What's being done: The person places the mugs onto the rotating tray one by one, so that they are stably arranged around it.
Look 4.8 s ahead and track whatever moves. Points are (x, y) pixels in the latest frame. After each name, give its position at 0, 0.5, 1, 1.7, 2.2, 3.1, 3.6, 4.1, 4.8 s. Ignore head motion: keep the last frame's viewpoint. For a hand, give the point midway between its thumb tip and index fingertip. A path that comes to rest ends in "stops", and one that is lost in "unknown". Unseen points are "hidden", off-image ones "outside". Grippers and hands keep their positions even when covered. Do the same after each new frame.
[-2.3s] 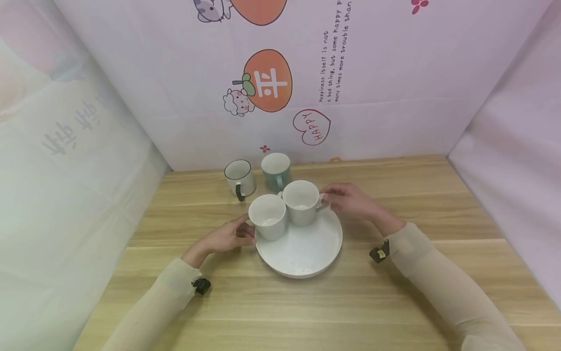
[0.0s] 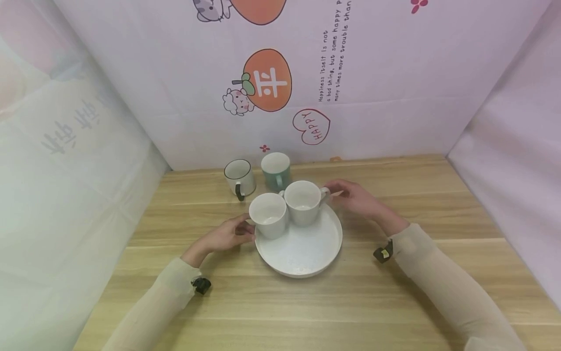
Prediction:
left hand: (263, 227) (257, 224) (246, 211) (238, 195) (240, 192) (241, 190) (244, 188) (248, 187) (248, 187)
right hand: (331, 194) (340, 201) (342, 209) (339, 214) (340, 217) (342, 222) stops

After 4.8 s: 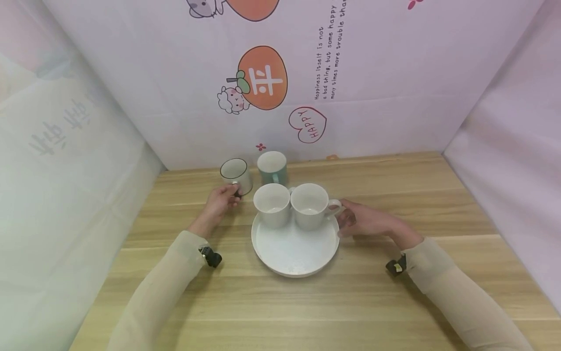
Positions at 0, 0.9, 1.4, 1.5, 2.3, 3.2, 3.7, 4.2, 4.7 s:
white mug with black rim and handle: (236, 176) (231, 178) (228, 180) (227, 180) (229, 179) (232, 180) (239, 183) (253, 187) (266, 195)
left hand: (244, 186) (237, 190) (234, 193) (232, 194) (233, 195) (233, 199) (238, 204) (249, 210) (259, 221)

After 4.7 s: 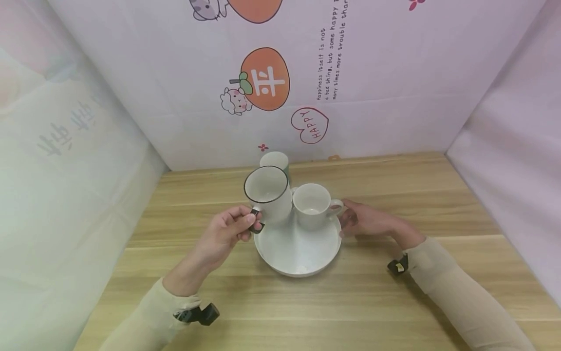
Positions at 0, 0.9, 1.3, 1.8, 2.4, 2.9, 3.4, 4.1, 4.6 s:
white mug with black rim and handle: (268, 194) (293, 214) (301, 223) (308, 234) (313, 239) (317, 241) stops
left hand: (261, 220) (284, 241) (292, 249) (299, 257) (304, 261) (307, 263) (308, 263) (304, 267) (309, 266)

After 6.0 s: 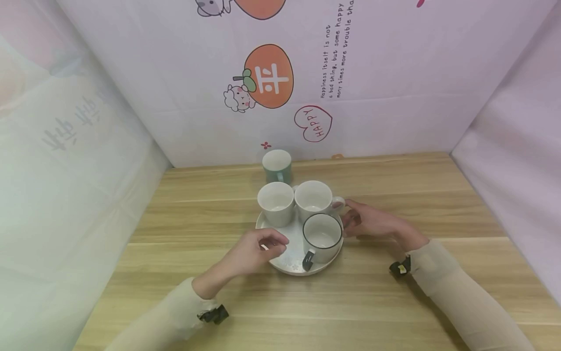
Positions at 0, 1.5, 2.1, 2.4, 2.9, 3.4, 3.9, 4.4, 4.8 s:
left hand: (292, 247) (257, 204) (257, 195) (260, 191) (267, 186) (272, 181) (279, 181) stops

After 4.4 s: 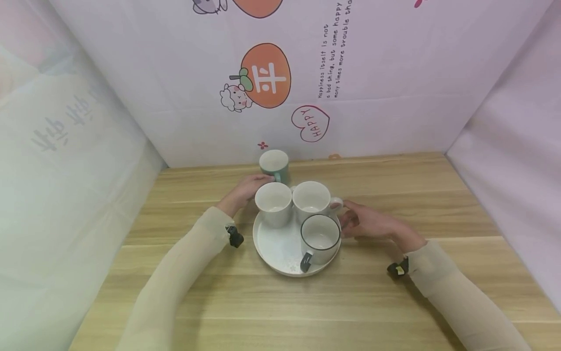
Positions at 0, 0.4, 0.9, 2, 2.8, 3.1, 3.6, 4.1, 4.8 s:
teal mug with white interior: (274, 167) (274, 167) (272, 168) (268, 169) (268, 169) (267, 169) (265, 171) (259, 172) (250, 173)
left hand: (280, 180) (281, 179) (272, 180) (266, 180) (267, 181) (266, 180) (263, 181) (258, 183) (246, 185)

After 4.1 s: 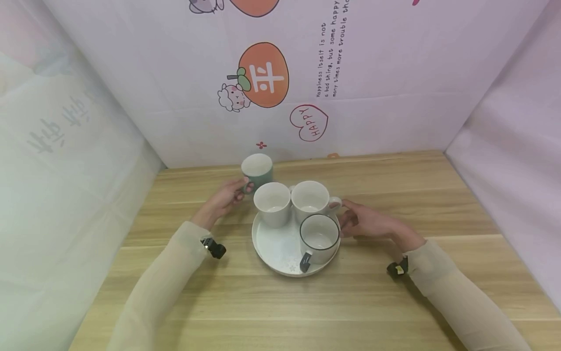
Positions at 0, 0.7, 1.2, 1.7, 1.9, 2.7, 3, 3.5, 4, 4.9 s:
teal mug with white interior: (258, 172) (249, 173) (243, 173) (237, 170) (236, 171) (241, 181) (247, 186) (257, 198) (266, 210) (272, 228)
left hand: (256, 183) (245, 185) (237, 184) (229, 183) (227, 185) (227, 199) (231, 205) (240, 217) (247, 228) (255, 243)

